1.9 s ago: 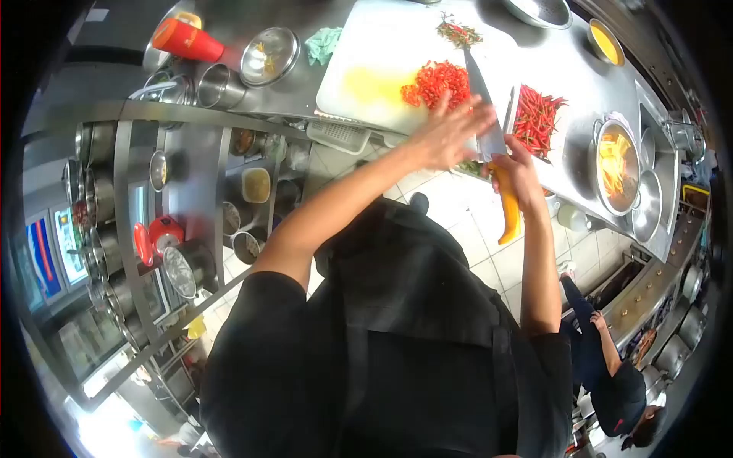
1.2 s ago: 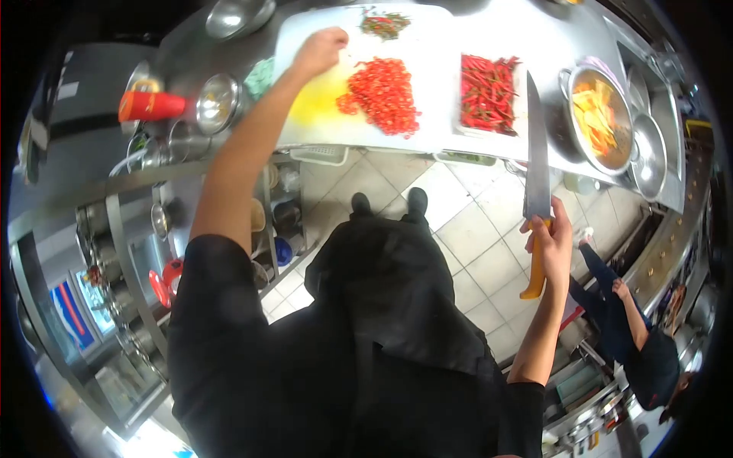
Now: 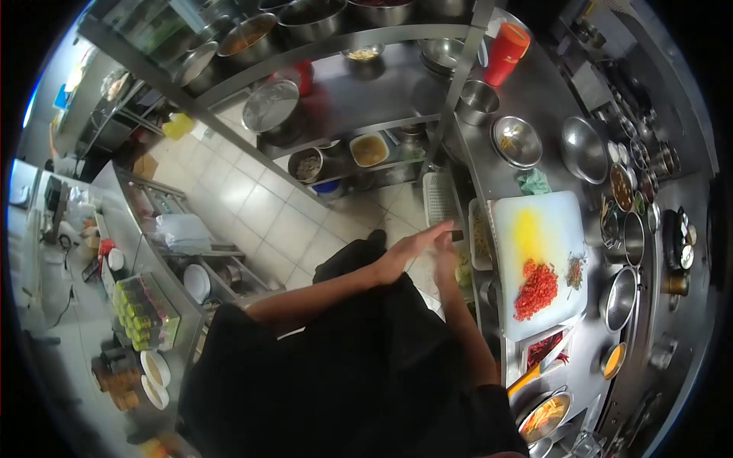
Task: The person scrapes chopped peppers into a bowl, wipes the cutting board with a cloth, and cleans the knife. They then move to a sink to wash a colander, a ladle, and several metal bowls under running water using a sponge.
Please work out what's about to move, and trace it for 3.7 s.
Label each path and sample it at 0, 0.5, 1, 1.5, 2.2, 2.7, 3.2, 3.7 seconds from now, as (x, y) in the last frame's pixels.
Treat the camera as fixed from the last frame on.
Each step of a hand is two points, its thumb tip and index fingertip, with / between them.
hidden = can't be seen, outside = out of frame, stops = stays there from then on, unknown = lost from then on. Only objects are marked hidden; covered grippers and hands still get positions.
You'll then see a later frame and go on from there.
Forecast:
tall steel cup: (476, 102) (480, 105) (433, 166) (455, 281) (478, 308) (476, 301) stops
chopped red peppers: (536, 289) (536, 289) (536, 289) (535, 290) (520, 295) (511, 292) (531, 281) (512, 282)
left hand: (415, 223)/(448, 221) (343, 220)/(348, 227) (424, 151)/(442, 171) (469, 254)/(469, 272) (491, 284)/(488, 305) (488, 283)/(485, 299) (483, 275)/(480, 293) (489, 275)/(484, 293)
right hand: (445, 237)/(438, 228) (471, 116)/(480, 107) (437, 188)/(443, 176) (557, 301)/(563, 296) (533, 302)/(534, 299) (508, 308)/(510, 301) (553, 278)/(560, 271) (527, 290)/(528, 286)

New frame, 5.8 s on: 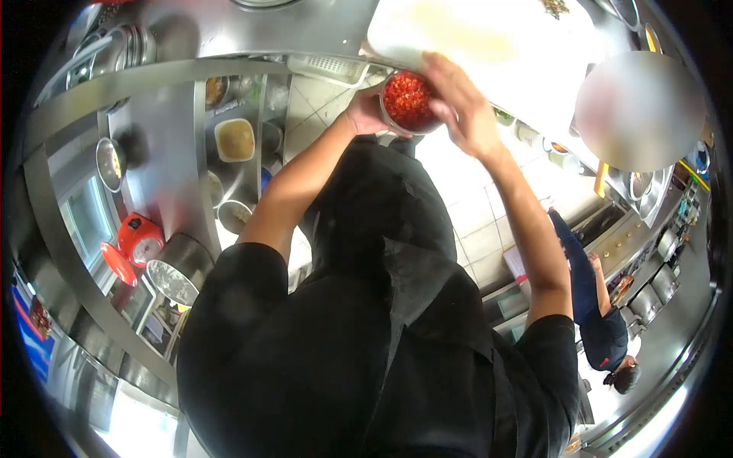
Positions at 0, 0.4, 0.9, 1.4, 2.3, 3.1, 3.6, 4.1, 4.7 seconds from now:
knife with yellow handle: (602, 172) (602, 172) (602, 172) (602, 172) (602, 172) (630, 150) (613, 133) stops
tall steel cup: (412, 102) (363, 129) (267, 235) (78, 368) (96, 330) hidden hidden hidden hidden
chopped red peppers: (408, 100) (357, 127) (267, 231) (79, 373) (101, 331) hidden hidden hidden hidden
shallow steel scrap bowl: outside outside outside outside outside outside outside (256, 32) (457, 127)
pile of chili stems: (554, 7) (554, 7) (554, 7) (554, 7) (554, 7) (554, 7) (554, 7) outside (446, 35)
left hand: (384, 78)/(415, 83) (321, 125)/(352, 106) (240, 330)/(246, 292) (262, 338)/(255, 302) (287, 263)/(286, 256) (298, 224)/(292, 231) outside (219, 87)/(218, 82) (427, 134)/(424, 133)
right hand: (434, 101)/(429, 66) (410, 171)/(385, 162) (341, 327)/(325, 335) (102, 399)/(92, 393) (227, 305)/(244, 311) (620, 182)/(629, 173) (660, 131)/(659, 121) outside (492, 98)/(487, 88)

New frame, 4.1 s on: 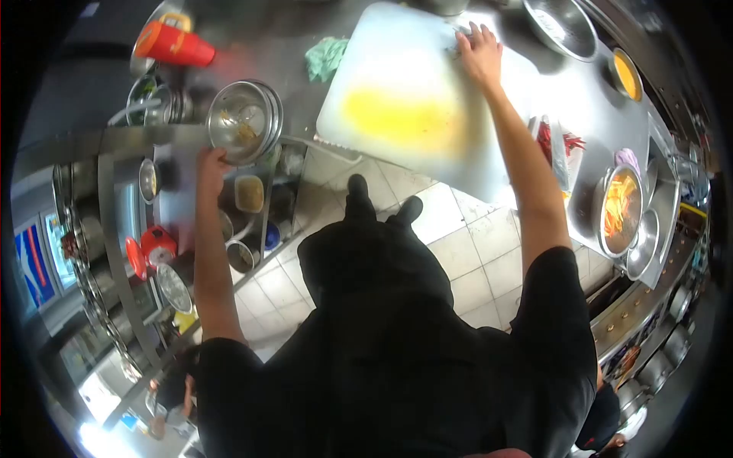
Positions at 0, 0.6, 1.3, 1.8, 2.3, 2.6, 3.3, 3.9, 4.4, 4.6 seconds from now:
knife with yellow handle: (561, 172) (561, 172) (561, 172) (561, 172) (561, 172) (561, 172) (565, 180) (481, 206) (423, 186) (368, 141)
shallow steel scrap bowl: (244, 121) (398, 197) (324, 187) (359, 184) (377, 201) (294, 189) (234, 52) stops
green cloth: (325, 57) (325, 57) (332, 60) (506, 84) (389, 170) (289, 79) (289, 79) (288, 82) (335, 84) (334, 90)
pile of chili stems: (467, 44) (390, 117) (329, 185) (360, 182) (374, 206) (300, 191) (238, 60) stops
left hand: (224, 153)/(225, 149) (374, 203)/(376, 203) (308, 209)/(309, 204) (339, 188)/(343, 186) (356, 200)/(361, 198) (275, 207)/(283, 201) (234, 74)/(248, 74) (270, 82)/(275, 76) (315, 95)/(325, 73) (314, 105)/(322, 79)
right hand: (459, 37)/(473, 25) (406, 168)/(401, 159) (321, 54)/(311, 43) (502, 100)/(496, 84) (385, 173)/(366, 151) (328, 90)/(318, 62) (561, 229)/(573, 197) (473, 238)/(487, 220) (404, 215)/(428, 196) (350, 176)/(373, 154)

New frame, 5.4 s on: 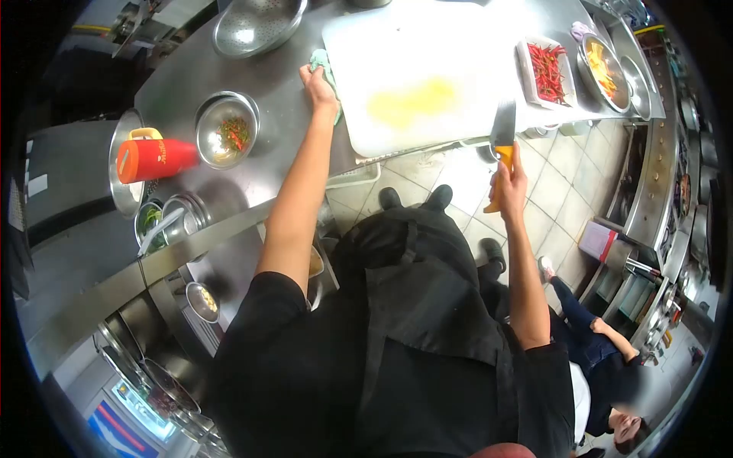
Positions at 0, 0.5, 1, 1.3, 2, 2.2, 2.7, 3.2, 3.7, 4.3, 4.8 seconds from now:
knife with yellow handle: (504, 135) (489, 145) (465, 167) (490, 174) (353, 123) (399, 134) (457, 71) (348, 90) (474, 130) (343, 114) (416, 140)
green cloth: (324, 71) (327, 80) (328, 82) (329, 85) (339, 86) (330, 66) (319, 60) (329, 58) (327, 74) (330, 88) (297, 73)
left hand: (319, 66)/(317, 63) (321, 69)/(322, 64) (322, 70)/(322, 66) (319, 77)/(319, 72) (345, 91)/(341, 88) (340, 68)/(331, 67) (317, 58)/(317, 56) (334, 56)/(327, 53) (331, 78)/(320, 61) (333, 86)/(317, 68) (273, 63)/(275, 52)
right hand: (501, 165)/(514, 143) (489, 177)/(502, 149) (464, 202)/(476, 175) (487, 205)/(502, 181) (365, 157)/(368, 124) (426, 166)/(421, 132) (469, 103)/(470, 77) (368, 120)/(362, 85) (477, 166)/(489, 137) (359, 145)/(360, 106) (459, 188)/(440, 140)

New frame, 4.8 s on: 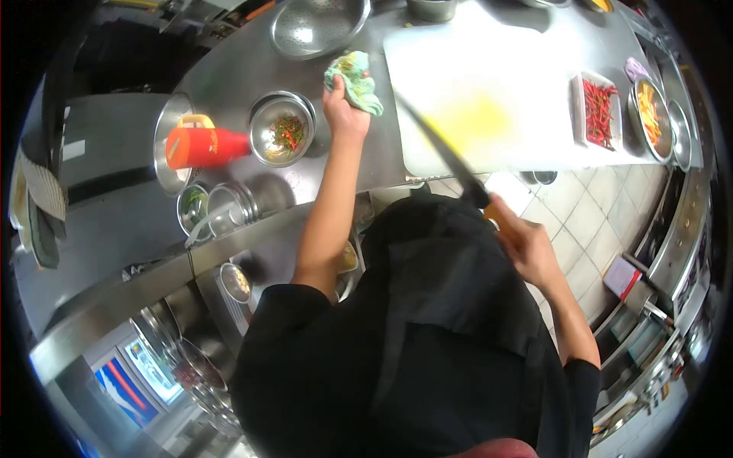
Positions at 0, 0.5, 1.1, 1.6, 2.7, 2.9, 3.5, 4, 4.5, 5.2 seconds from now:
knife with yellow handle: (467, 181) (465, 159) (525, 103) (399, 121) (565, 190) (514, 205) (522, 214) (505, 212) (532, 202) (525, 200)
green cloth: (356, 82) (401, 93) (371, 81) (382, 78) (368, 125) (391, 156) (398, 153) (397, 144) stops
left hand: (334, 74)/(337, 63) (369, 87)/(393, 66) (355, 69)/(356, 62) (379, 70)/(374, 56) (365, 110)/(360, 101) (385, 148)/(379, 137) (387, 140)/(389, 128) (388, 130)/(387, 120) (397, 136)/(399, 122) (400, 136)/(398, 120)
right hand: (498, 228)/(489, 183) (500, 192)/(487, 163) (528, 129)/(535, 109) (408, 147)/(414, 118) (564, 215)/(575, 193) (522, 236)/(527, 207) (522, 242)/(532, 214) (509, 240)/(520, 212) (531, 228)/(541, 201) (525, 227)/(535, 200)

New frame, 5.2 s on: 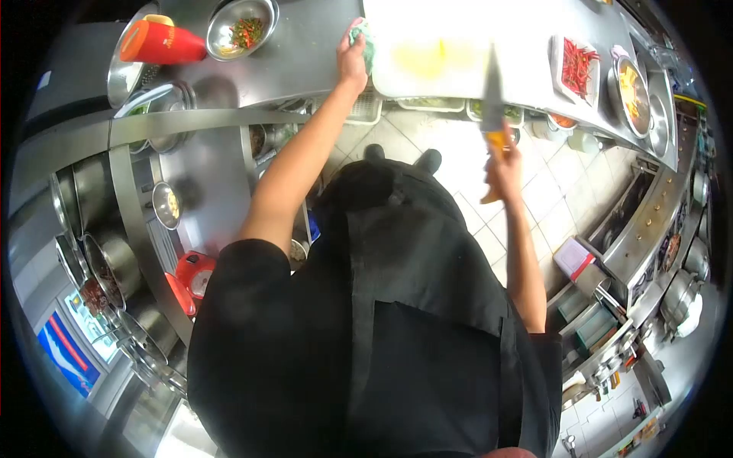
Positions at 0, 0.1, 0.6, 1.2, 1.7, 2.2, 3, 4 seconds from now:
knife with yellow handle: (493, 119) (472, 115) (504, 123) (411, 106) (386, 104) (461, 149) (388, 141) (371, 143)
green cloth: (364, 45) (364, 45) (364, 43) (368, 43) (366, 46) (338, 43) (335, 41) (333, 45)
left hand: (363, 37)/(364, 23) (364, 37)/(364, 22) (360, 35)/(355, 21) (372, 37)/(360, 19) (369, 36)/(357, 19) (328, 29)/(329, 20) (327, 31)/(327, 27) (317, 39)/(323, 33)
right hand: (490, 147)/(503, 122) (478, 148)/(487, 118) (502, 153)/(515, 128) (415, 137)/(427, 108) (391, 137)/(399, 103) (471, 188)/(480, 151) (415, 193)/(407, 146) (402, 205)/(394, 157)

